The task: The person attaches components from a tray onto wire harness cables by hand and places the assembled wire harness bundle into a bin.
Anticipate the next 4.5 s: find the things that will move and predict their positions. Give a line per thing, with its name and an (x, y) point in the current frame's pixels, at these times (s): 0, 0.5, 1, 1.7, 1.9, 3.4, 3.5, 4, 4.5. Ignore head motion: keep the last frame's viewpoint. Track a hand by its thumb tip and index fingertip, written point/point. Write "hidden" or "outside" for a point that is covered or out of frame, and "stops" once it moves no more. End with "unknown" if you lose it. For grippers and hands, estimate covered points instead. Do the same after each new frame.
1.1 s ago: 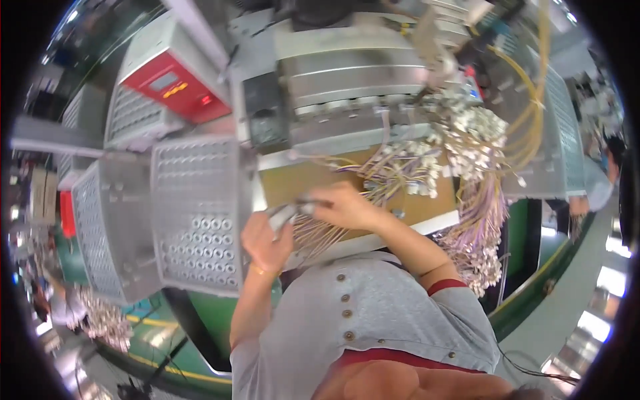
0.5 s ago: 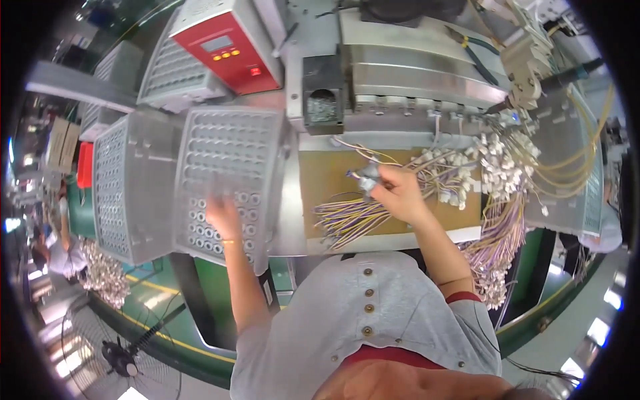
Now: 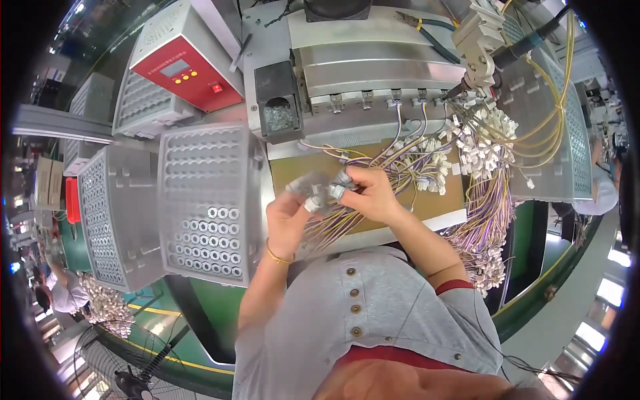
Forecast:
purple and yellow wire harness: (345, 184) (350, 183) (348, 186) (356, 190) (358, 184) (348, 134) (352, 139) (354, 144) (354, 144)
small round metal components: (310, 193) (317, 193) (316, 196) (322, 190) (319, 188) (331, 205) (326, 204) (292, 192) (304, 206)
left hand: (316, 200)/(311, 175) (324, 202)/(319, 176) (324, 206)/(320, 178) (326, 200)/(324, 176) (323, 195)/(320, 172) (329, 212)/(336, 201) (323, 211)/(332, 200) (295, 198)/(297, 186) (306, 209)/(308, 200)
right hand: (338, 192)/(340, 188) (343, 190)/(348, 187) (345, 190)/(352, 189) (350, 195)/(359, 186) (351, 195)/(358, 185) (345, 115)/(346, 126) (351, 119)/(354, 129) (391, 209)/(409, 200) (391, 205)/(386, 201)

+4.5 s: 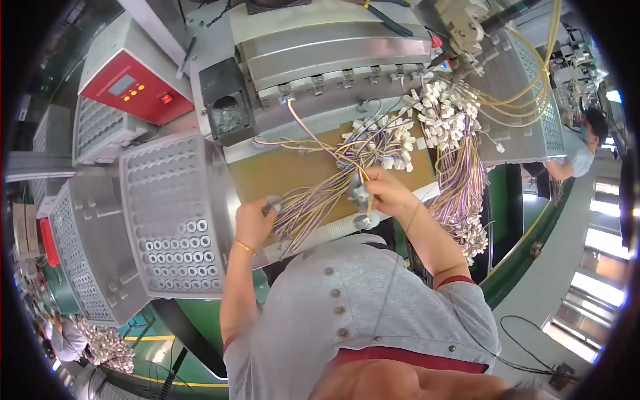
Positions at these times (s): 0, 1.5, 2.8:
small round metal components: (272, 205) (242, 215) (243, 182)
purple and yellow wire harness: (361, 190) (271, 201) (304, 152)
left hand: (275, 208)/(275, 199) (243, 215)/(232, 198) (250, 185)/(246, 171)
right hand: (360, 189)/(354, 187) (277, 205)/(275, 197) (344, 142)/(340, 136)

